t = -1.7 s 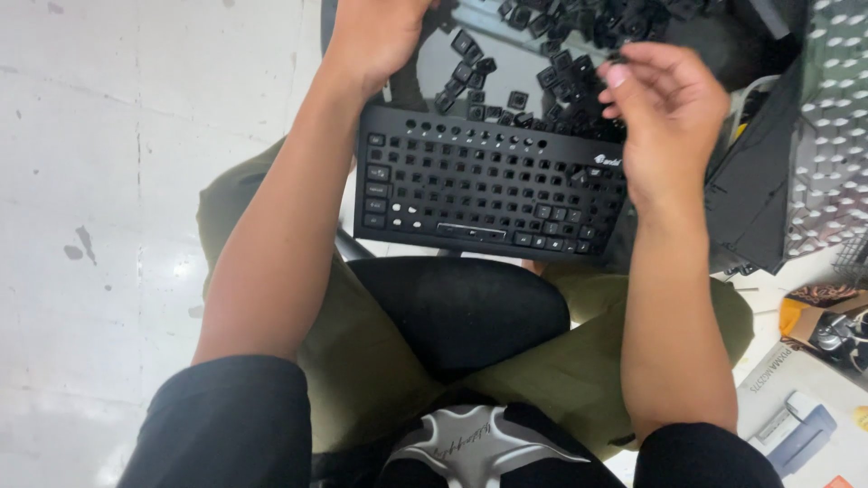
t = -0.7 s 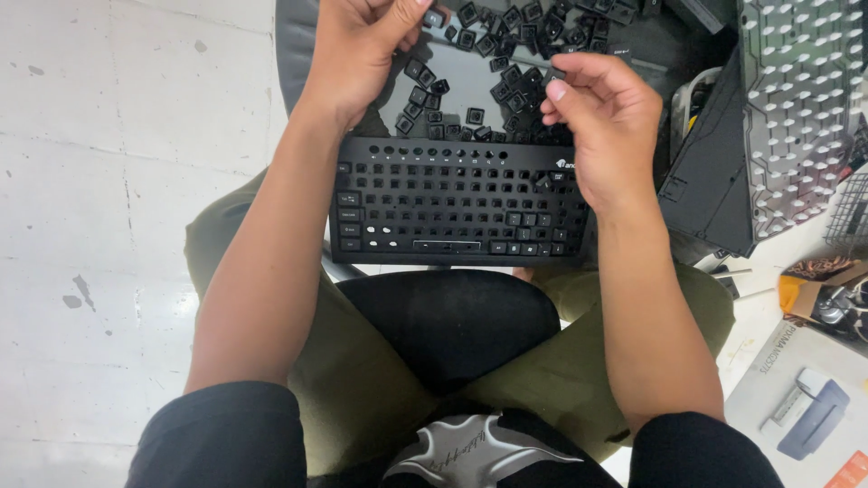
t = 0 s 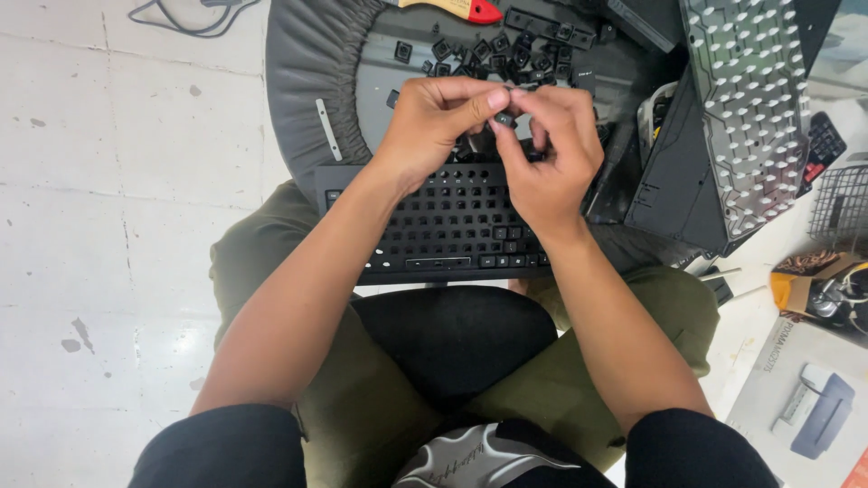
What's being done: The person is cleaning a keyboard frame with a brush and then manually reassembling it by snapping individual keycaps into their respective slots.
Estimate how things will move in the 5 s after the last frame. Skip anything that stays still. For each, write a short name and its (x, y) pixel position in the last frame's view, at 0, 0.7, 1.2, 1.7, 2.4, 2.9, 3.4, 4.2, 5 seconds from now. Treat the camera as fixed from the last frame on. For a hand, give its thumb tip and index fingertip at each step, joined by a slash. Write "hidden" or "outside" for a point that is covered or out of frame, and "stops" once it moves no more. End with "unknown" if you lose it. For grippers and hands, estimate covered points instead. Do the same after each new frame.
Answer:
black keycap: (505, 118) (497, 121) (483, 134) (434, 122) (397, 256) (339, 258) (332, 221) (337, 209) (341, 204)
left hand: (504, 97)/(511, 93) (391, 88)/(391, 72) (352, 107)/(350, 94) (237, 245)/(254, 227) (285, 253)/(305, 255) (342, 250)/(350, 239) (320, 202)/(290, 187) (328, 202)/(285, 185) (340, 196)/(300, 178)
right hand: (507, 111)/(517, 93) (492, 132)/(494, 113) (482, 131)/(477, 127) (436, 125)/(440, 101) (408, 245)/(404, 244) (353, 251)/(339, 256) (346, 217)/(334, 209) (347, 208)/(341, 201) (348, 203)/(346, 200)

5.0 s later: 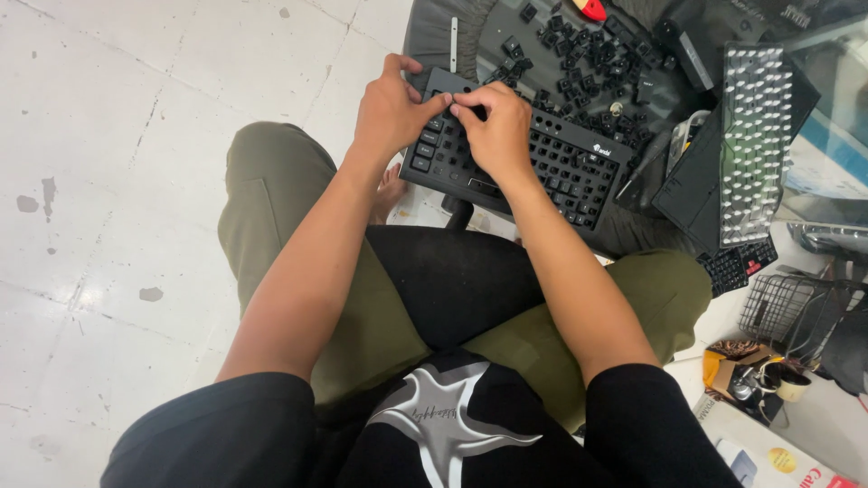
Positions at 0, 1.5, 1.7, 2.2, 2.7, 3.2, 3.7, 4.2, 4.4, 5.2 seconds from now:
black keycap: hidden (500, 116) (504, 103) (560, 87) (563, 93) (517, 106) (490, 111) (488, 115) stops
left hand: (446, 99)/(415, 74) (493, 118)/(514, 81) (476, 92)/(489, 58) (484, 178)/(468, 116) (485, 173)/(475, 118) (484, 173)/(498, 118) (485, 106)/(435, 59) (485, 109)/(434, 54) (482, 111)/(446, 58) (519, 47)/(525, 25)
right hand: (452, 106)/(453, 101) (508, 129)/(506, 112) (511, 114)/(512, 101) (561, 94)/(564, 90) (564, 99)/(567, 93) (517, 113)/(522, 100) (494, 121)/(499, 108) (494, 120)/(495, 110) (496, 123)/(494, 115) (618, 69)/(620, 53)

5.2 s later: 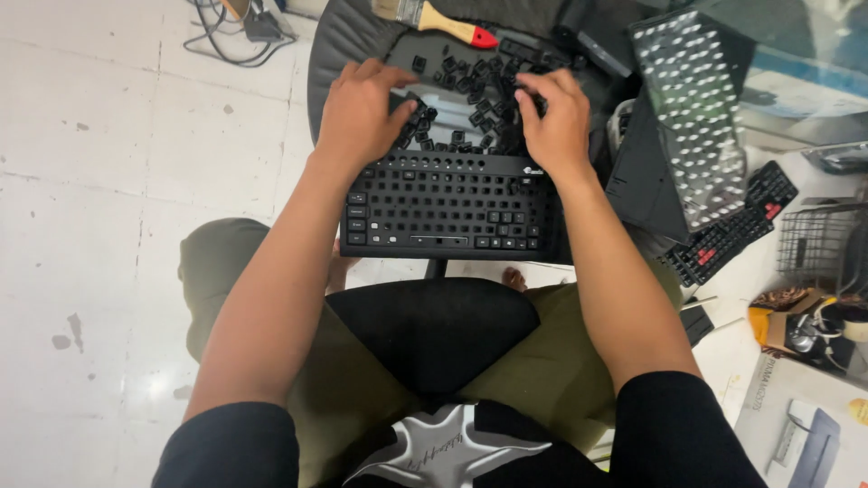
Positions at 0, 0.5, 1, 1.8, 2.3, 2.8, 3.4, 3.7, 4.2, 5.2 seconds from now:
black keycap: hidden (515, 81) (476, 90) (451, 115) (447, 117) (450, 116) (441, 113) stops
black keycap: hidden (428, 108) (438, 68) (388, 98) (364, 109) (391, 117) (384, 115) hidden hidden hidden
left hand: (411, 106)/(411, 84) (435, 117)/(429, 96) (437, 73)/(443, 74) (387, 103)/(390, 95) (373, 113)/(371, 100) (397, 125)/(392, 110) (365, 84)/(367, 66) (408, 135)/(395, 119) (409, 142)/(398, 123) (403, 131)/(404, 123)
right hand: (521, 93)/(518, 77) (506, 81)/(505, 70) (475, 97)/(480, 73) (451, 122)/(446, 105) (445, 126)/(443, 106) (449, 122)/(456, 109) (475, 123)/(467, 103) (469, 108)/(467, 91) (468, 115)/(462, 108) (469, 117)/(468, 113)

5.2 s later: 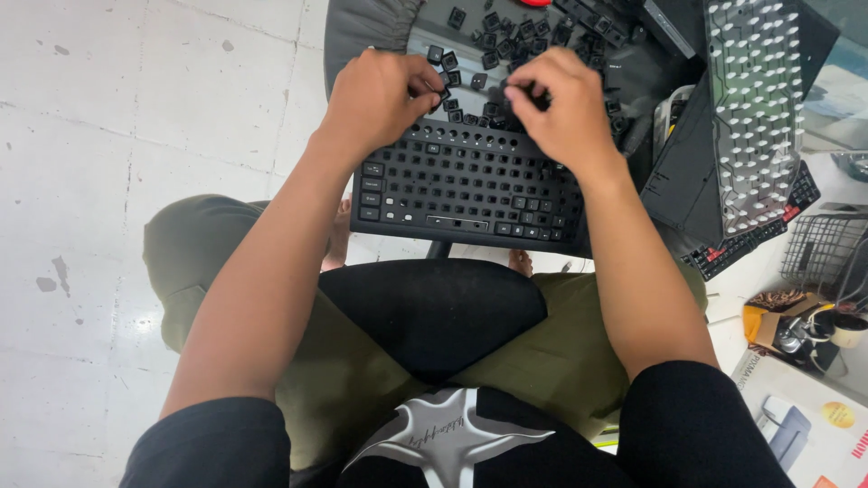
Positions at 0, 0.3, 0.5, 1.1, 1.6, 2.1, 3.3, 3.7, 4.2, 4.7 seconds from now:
black keycap: hidden hidden hidden hidden hidden hidden (510, 75) (509, 74) (521, 107) (493, 143)
black keycap: hidden hidden hidden hidden hidden hidden (455, 92) (457, 70) (414, 68) (426, 105)
left hand: (434, 98)/(435, 88) (427, 95)/(433, 88) (425, 91)/(429, 82) (444, 111)/(459, 97) (451, 96)/(455, 83) (452, 78)/(454, 76) (451, 96)/(457, 85) (452, 78)/(459, 53) (417, 81)/(408, 61) (427, 120)/(425, 96)
right hand: (511, 89)/(511, 85) (484, 107)/(490, 99) (493, 99)/(496, 89) (509, 80)/(511, 77) (498, 102)/(497, 97) (473, 118)/(479, 113) (517, 72)/(514, 63) (515, 86)/(508, 64) (513, 119)/(530, 105) (485, 151)/(490, 134)

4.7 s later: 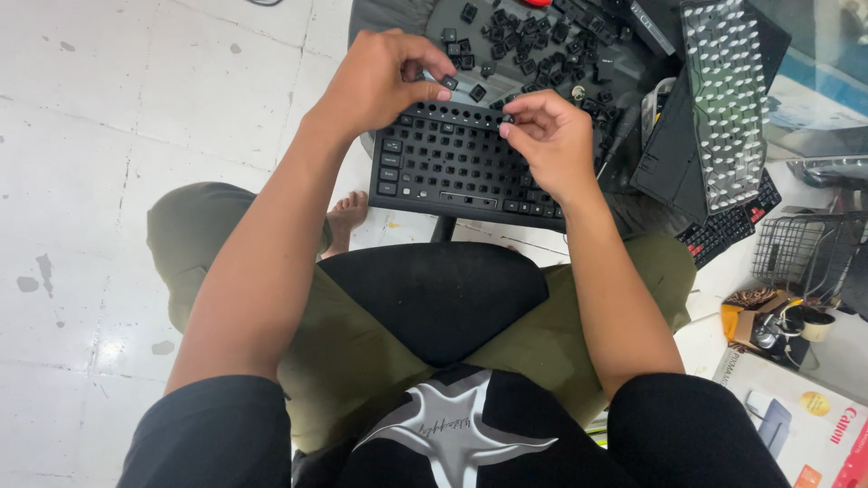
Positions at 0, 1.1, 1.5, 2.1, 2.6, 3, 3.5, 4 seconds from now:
black keycap: (509, 119) (496, 113) (482, 125) (481, 122) (472, 132) stops
left hand: (449, 97)/(449, 74) (461, 129)/(471, 102) (469, 132)/(475, 97) (473, 129)/(490, 89) (463, 132)/(487, 91) (462, 136)/(482, 103) stops
right hand: (501, 127)/(506, 110) (497, 108)/(494, 102) (489, 129)/(483, 124) (483, 129)/(484, 115) (477, 137)/(480, 126) stops

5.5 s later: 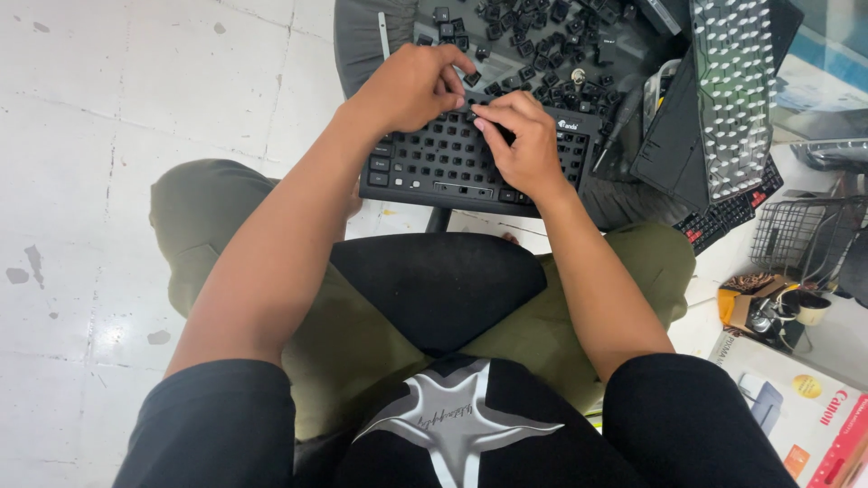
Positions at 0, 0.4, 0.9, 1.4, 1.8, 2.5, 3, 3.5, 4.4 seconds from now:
black keycap: (469, 108) (467, 115) (468, 117) (467, 117) (469, 118) (561, 107) (569, 91) (552, 92) (555, 99)
left hand: (461, 102)/(471, 73) (463, 120)/(472, 78) (465, 118)/(472, 79) (464, 119)/(472, 81) (460, 116)/(472, 83) (482, 114)/(485, 72) (485, 120)/(493, 81) (508, 125)/(496, 81) (517, 130)/(511, 80)
right hand: (477, 120)/(472, 108) (472, 124)/(472, 113) (471, 123)/(470, 115) (471, 123)/(471, 111) (470, 125)/(469, 118) (565, 112)/(541, 96) (571, 101)/(557, 81) (545, 94)/(555, 84) (542, 106)/(550, 88)

